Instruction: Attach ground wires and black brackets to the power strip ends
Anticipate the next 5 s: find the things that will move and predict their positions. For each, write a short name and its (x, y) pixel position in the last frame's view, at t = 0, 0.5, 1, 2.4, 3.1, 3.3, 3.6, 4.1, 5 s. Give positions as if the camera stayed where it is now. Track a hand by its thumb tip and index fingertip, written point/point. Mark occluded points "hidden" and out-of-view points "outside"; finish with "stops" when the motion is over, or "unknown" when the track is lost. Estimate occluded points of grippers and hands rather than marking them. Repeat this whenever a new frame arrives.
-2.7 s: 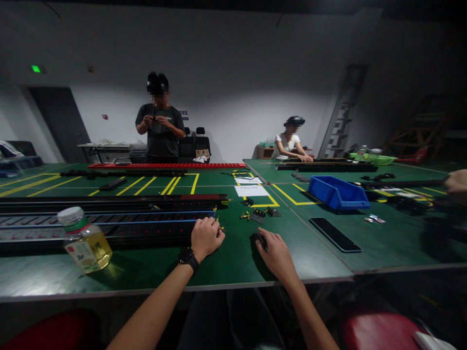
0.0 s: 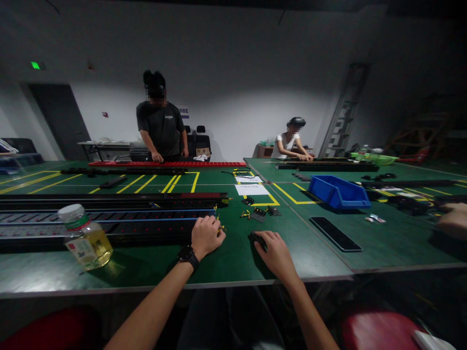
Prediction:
small black box: (258, 239) (267, 232) (274, 231) stops
black plastic bracket: (272, 211) (272, 211) (272, 211) (272, 211) (234, 224) (230, 228) (230, 230) (226, 231) (225, 229)
right hand: (257, 241)/(254, 234) (273, 236)/(269, 232) (265, 239)/(264, 232) (255, 198)/(255, 203) (236, 219)/(238, 214) (234, 224)/(234, 219) (231, 230)/(233, 229) (230, 229)/(229, 230) (226, 228)/(227, 227)

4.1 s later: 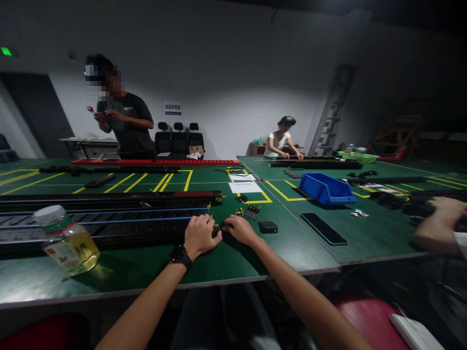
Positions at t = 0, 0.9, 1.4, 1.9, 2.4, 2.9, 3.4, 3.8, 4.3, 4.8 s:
right hand: (224, 228)/(223, 228) (220, 226)/(221, 226) (220, 226)/(221, 227) (225, 225)/(222, 227) (226, 225)/(222, 227) (225, 225)/(222, 226) (226, 225)/(222, 227) (225, 225)/(222, 226) (238, 219)/(236, 213) (239, 219)/(237, 215)

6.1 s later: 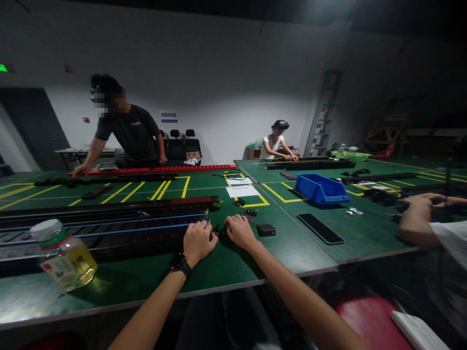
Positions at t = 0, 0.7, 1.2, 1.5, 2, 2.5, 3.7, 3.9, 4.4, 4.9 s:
yellow-green ground wire: hidden hidden (221, 228) (229, 239) (226, 267) (219, 267) (203, 263) (206, 258) (206, 248) (212, 249)
left hand: (212, 233)/(210, 234) (212, 235)/(210, 235) (214, 234)/(212, 233) (220, 232)/(226, 230) (227, 260)/(227, 264) (215, 257)/(213, 262) (201, 247)/(199, 255) (203, 249)/(201, 254) (210, 258)/(205, 257) (210, 256)/(208, 256)
right hand: (230, 227)/(226, 225) (229, 228)/(226, 228) (226, 223)/(225, 219) (229, 234)/(231, 226) (225, 256)/(226, 249) (236, 241)/(238, 242) (239, 247)/(237, 252) stops

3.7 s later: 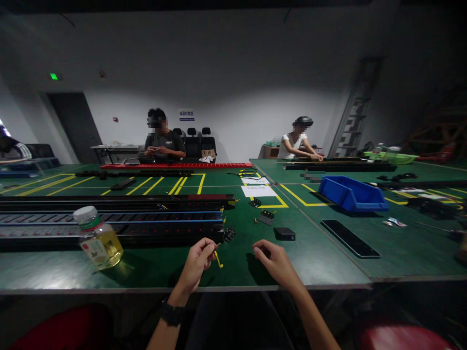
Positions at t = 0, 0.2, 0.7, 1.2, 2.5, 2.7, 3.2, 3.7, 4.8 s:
yellow-green ground wire: (219, 260) (221, 254) (222, 244) (228, 246) (224, 241) (224, 240) (223, 240) (223, 239) (224, 214)
left hand: (217, 243)/(214, 251) (219, 246)/(216, 250) (225, 255)/(220, 254) (226, 253)/(223, 253) (225, 252)/(219, 252) (224, 250)/(218, 252) (224, 252)/(219, 252) (223, 249)/(219, 248) (221, 212)/(222, 211)

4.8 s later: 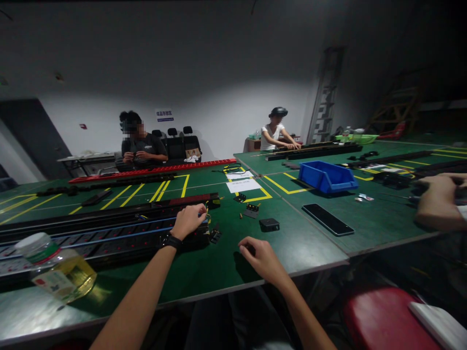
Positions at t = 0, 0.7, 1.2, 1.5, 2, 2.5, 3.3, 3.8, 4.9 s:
left hand: (205, 214)/(206, 213) (208, 216)/(204, 213) (210, 218)/(207, 214) stops
right hand: (241, 247)/(238, 251) (241, 247)/(238, 251) (240, 247)/(238, 252) (240, 247)/(238, 252) (240, 247)/(238, 252) (240, 247)/(239, 253) (240, 247)/(239, 252) (241, 247)/(238, 251) (261, 228)/(259, 227)

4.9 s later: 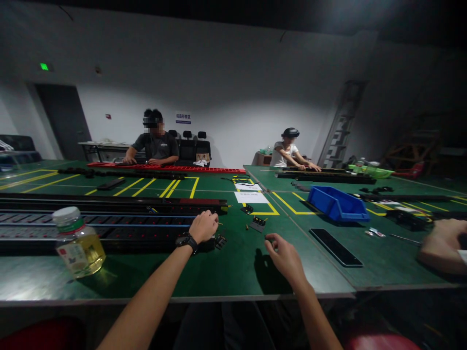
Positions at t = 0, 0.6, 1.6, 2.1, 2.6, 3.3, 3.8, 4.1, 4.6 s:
small black box: (273, 242) (274, 244) (270, 243) (270, 244) (270, 246) (268, 245) (267, 245) (263, 244) (232, 224)
right hand: (267, 241)/(264, 240) (276, 243)/(274, 241) (273, 245)/(270, 243) (270, 249)/(269, 247) (268, 251)/(266, 247) (271, 242)/(266, 241) (272, 241)/(268, 245) (264, 245)/(260, 244) (233, 223)/(231, 225)

